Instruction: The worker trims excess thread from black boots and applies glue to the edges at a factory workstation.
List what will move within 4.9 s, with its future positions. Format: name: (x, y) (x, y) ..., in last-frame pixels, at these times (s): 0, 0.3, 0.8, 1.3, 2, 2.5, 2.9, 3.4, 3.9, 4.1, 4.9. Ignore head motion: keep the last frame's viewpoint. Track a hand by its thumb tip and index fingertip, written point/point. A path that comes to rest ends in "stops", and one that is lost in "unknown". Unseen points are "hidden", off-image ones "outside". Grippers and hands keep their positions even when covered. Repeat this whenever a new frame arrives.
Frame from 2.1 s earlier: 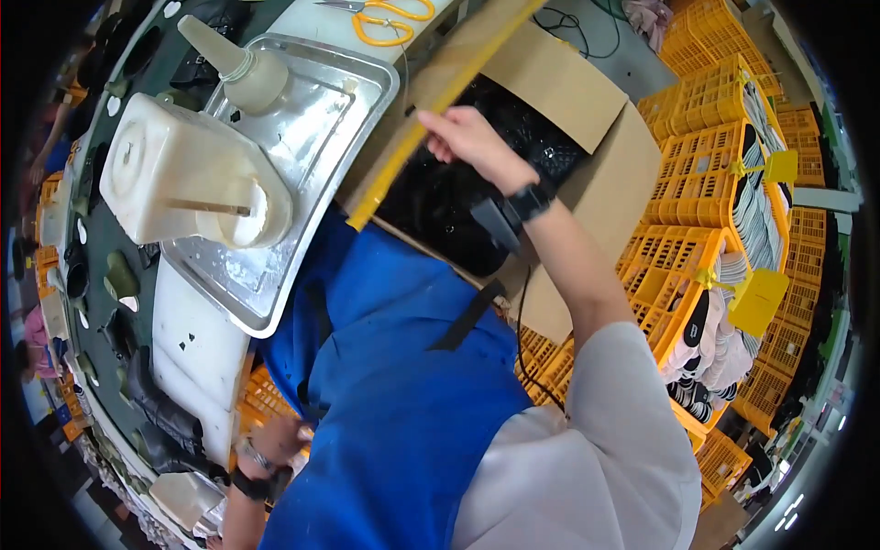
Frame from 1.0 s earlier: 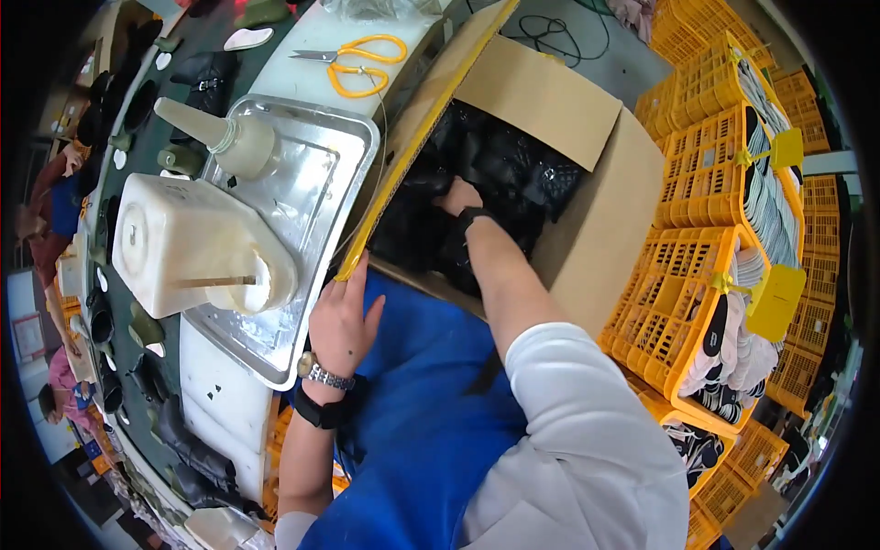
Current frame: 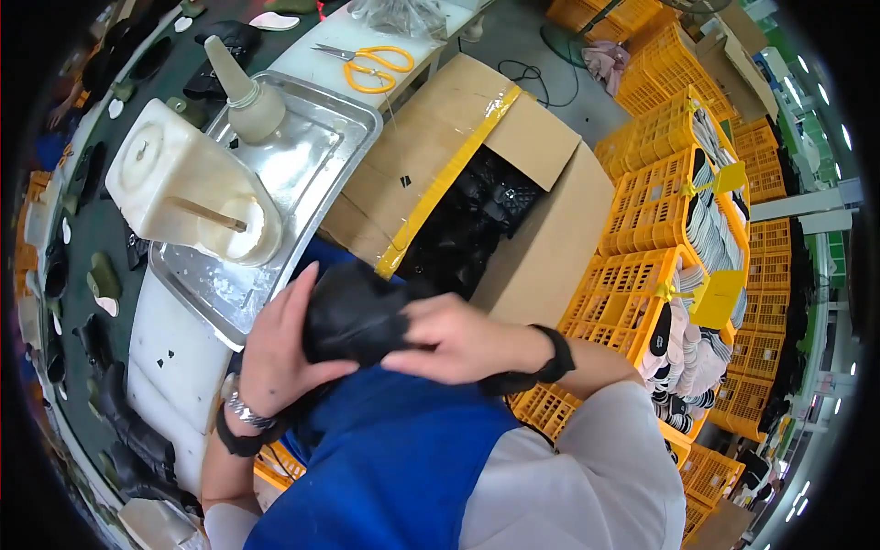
yellow-handled scissors: (366, 65) (366, 65) (363, 72) (556, 207) (484, 284) (483, 279) (482, 280) (485, 278) (489, 280) (491, 280) (514, 252)
black quilted boot upper: (355, 316) (329, 370) (349, 366) (349, 333) (382, 268) (383, 267) (386, 270) (396, 273) (404, 272) (403, 276) (292, 308)
left hand: (346, 367)/(310, 271) (325, 388)/(293, 329) (346, 417)/(300, 341) (340, 374)/(333, 327) (365, 309)/(366, 283) (368, 311)/(370, 286) (371, 312)/(372, 287) (378, 316)/(378, 292) (380, 316)/(382, 291) (381, 318)/(382, 293) (274, 356)/(262, 319)
right hand: (402, 360)/(420, 349) (381, 220)/(376, 225) (375, 81)/(373, 54) (535, 211)/(537, 174) (482, 302)/(482, 262) (477, 290)/(479, 254) (478, 288)/(480, 255) (482, 285)/(484, 253) (488, 295)/(489, 259) (489, 294)/(489, 257) (501, 255)/(501, 245)

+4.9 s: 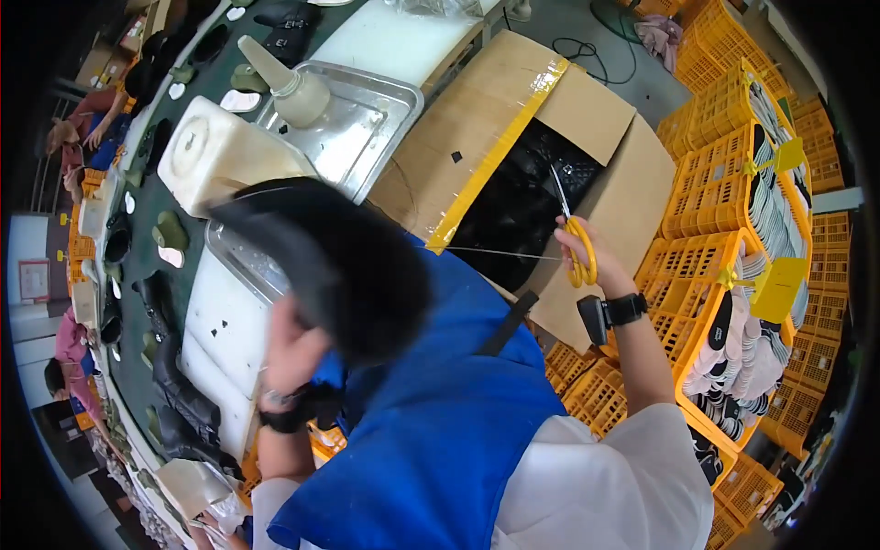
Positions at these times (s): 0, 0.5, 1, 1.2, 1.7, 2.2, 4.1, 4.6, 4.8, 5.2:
yellow-handled scissors: (571, 228) (566, 209) (534, 173) (459, 63) (390, 39) (408, 42) stops
black quilted boot upper: (337, 275) (202, 360) stops
black quilted boot upper: hidden hidden hidden hidden hidden hidden (481, 189) (473, 259) (477, 243) (412, 270)
left hand: (315, 319)/(306, 284) (189, 351)/(171, 349) (410, 295)/(409, 266) (448, 312)/(453, 280) (393, 329)/(391, 296) (399, 333)/(401, 300) (454, 246)/(428, 168) (465, 261)/(461, 207) (458, 255)/(457, 184) (379, 287)/(386, 215)
right hand: (557, 231)/(558, 220) (566, 223)/(571, 206) (524, 174)/(531, 159) (458, 79)/(474, 54) (438, 43)/(428, 33) (503, 193)/(481, 179) (545, 235)/(514, 253) (550, 243)/(551, 211) (563, 223)/(559, 198) (536, 96)/(528, 95)

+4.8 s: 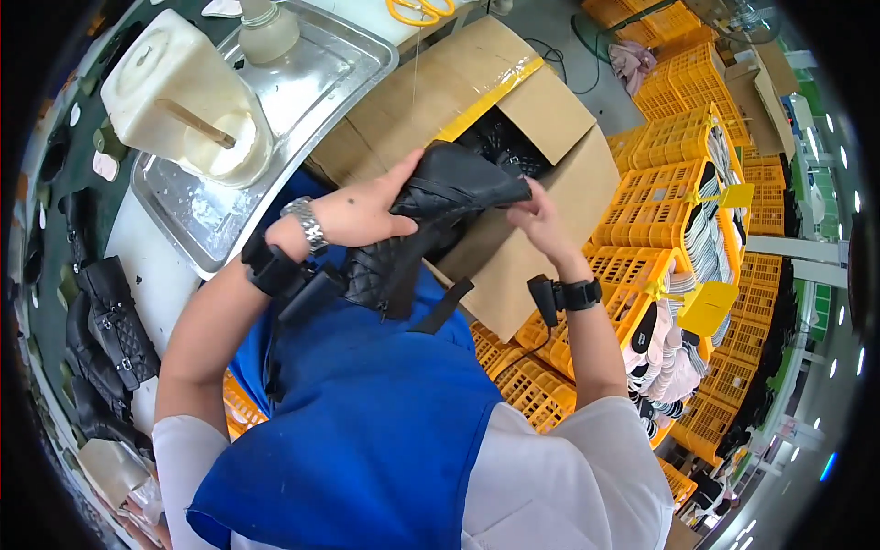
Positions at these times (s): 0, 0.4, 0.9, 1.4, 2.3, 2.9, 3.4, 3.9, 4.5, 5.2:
yellow-handled scissors: (417, 8) (417, 8) outside (573, 164) (478, 250) (485, 221) (548, 204) (552, 241) (524, 291) (519, 300)
black quilted boot upper: (424, 217) (357, 233) (396, 246) (371, 206) (399, 234) (420, 234) (436, 202) (393, 194) (345, 234) (349, 237)
left hand: (407, 227)/(419, 152) (319, 249)/(339, 170) (362, 286)/(358, 229) (337, 243)/(323, 177) (365, 255)/(375, 194) (389, 271)/(423, 199) (409, 242)/(419, 167) (374, 159)/(400, 186) (364, 233)/(373, 256) (363, 254)/(362, 264)
right hand: (511, 213)/(511, 187) (517, 86)/(508, 82) (410, 13)/(411, 4) (539, 180)/(544, 147) (450, 273)/(459, 234) (456, 240)/(466, 203) (540, 199)/(525, 181) (536, 245)/(549, 206) (508, 309)/(504, 269) (496, 320)/(486, 283)

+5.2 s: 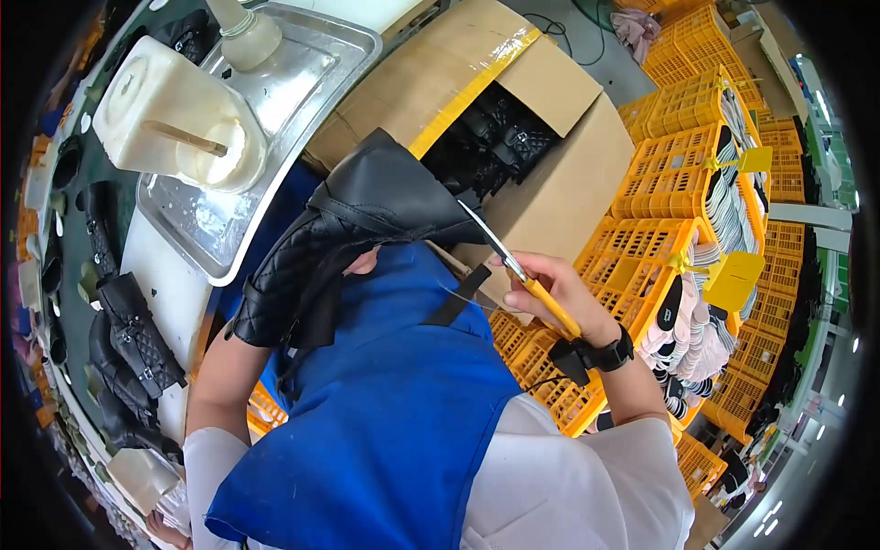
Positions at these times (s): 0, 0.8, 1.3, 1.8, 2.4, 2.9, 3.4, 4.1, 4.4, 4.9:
yellow-handled scissors: (528, 280) (521, 282) (534, 256) (519, 133) outside stops
black quilted boot upper: (344, 231) (348, 232) (345, 236) (126, 333) (144, 268) (128, 290) (135, 284) stops
black quilted boot upper: hidden hidden hidden hidden hidden hidden hidden (513, 167) (455, 203) (369, 229)
left hand: (363, 246)/(363, 257) (365, 254)/(383, 249) (330, 245)/(343, 235) (128, 360)/(124, 342) (153, 288)/(119, 283) (170, 328)/(144, 297) (174, 324)/(149, 287) (465, 258)/(494, 171) (423, 244)/(417, 169) (366, 220)/(375, 209)
right hand: (505, 304)/(493, 265) (500, 308)/(487, 269) (523, 289)/(507, 244) (507, 158)/(515, 121) outside (493, 54)/(491, 49) (436, 194)/(443, 195) (529, 225)/(528, 225) (488, 252)/(476, 212) (452, 11)/(441, 5)

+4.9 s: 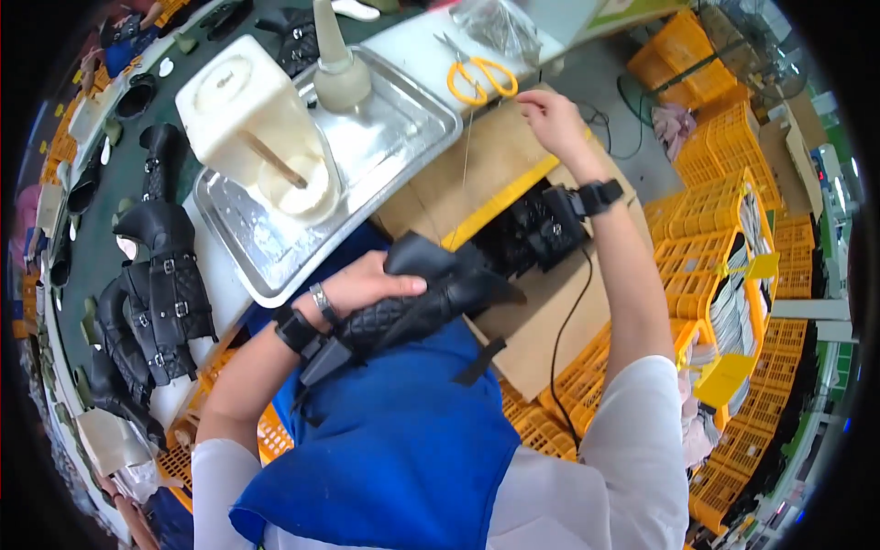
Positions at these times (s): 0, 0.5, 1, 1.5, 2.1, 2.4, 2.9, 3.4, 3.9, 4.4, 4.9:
yellow-handled scissors: (474, 71) (462, 74) (598, 228) (540, 353) (523, 355) (523, 356) (522, 357) (532, 347) (593, 268) (479, 83) (473, 72)
black quilted boot upper: (419, 296) (421, 299) (396, 284) (427, 294) (423, 303) (423, 305) (427, 306) (424, 309) (407, 319) (145, 323) (131, 335)
left hand: (422, 289)/(426, 278) (432, 299)/(433, 282) (402, 285)/(396, 251) (433, 297)/(431, 269) (431, 308)/(432, 276) (430, 308)/(430, 278) (433, 313)/(433, 278) (432, 316)/(430, 278) (369, 352)/(372, 273) (157, 401)/(143, 359) (175, 406)/(113, 356)
right hand: (526, 109)/(517, 101) (467, 90)/(481, 67) (578, 227)/(585, 199) (527, 368)/(531, 330) (512, 365)/(513, 331) (511, 370)/(509, 335) (510, 373)/(507, 342) (515, 362)/(516, 330) (577, 280)/(583, 258) (483, 89)/(487, 73) (481, 63)/(481, 49)

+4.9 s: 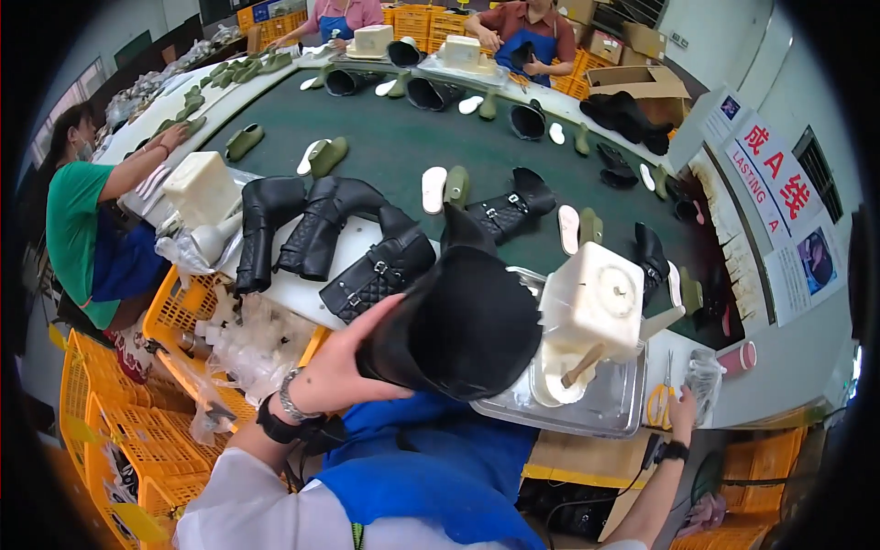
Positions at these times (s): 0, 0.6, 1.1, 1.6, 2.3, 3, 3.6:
black quilted boot upper: (374, 274) (388, 235) (390, 268) (389, 254) stops
black quilted boot upper: (451, 330) (474, 363) (457, 362) (467, 392) (445, 296) (477, 327) (419, 284)
left hand: (411, 396)/(404, 296) (404, 303)/(397, 239) (366, 275)/(350, 265) (388, 339)/(399, 273) (411, 346)/(412, 270) (424, 368)/(451, 297) (395, 311)/(404, 281)
right hand: (673, 396)/(681, 387) (538, 386)/(532, 371) (515, 376)/(505, 370) (528, 409)/(524, 383) (584, 384)/(580, 376) (423, 391)/(438, 377) (591, 389)/(604, 375)

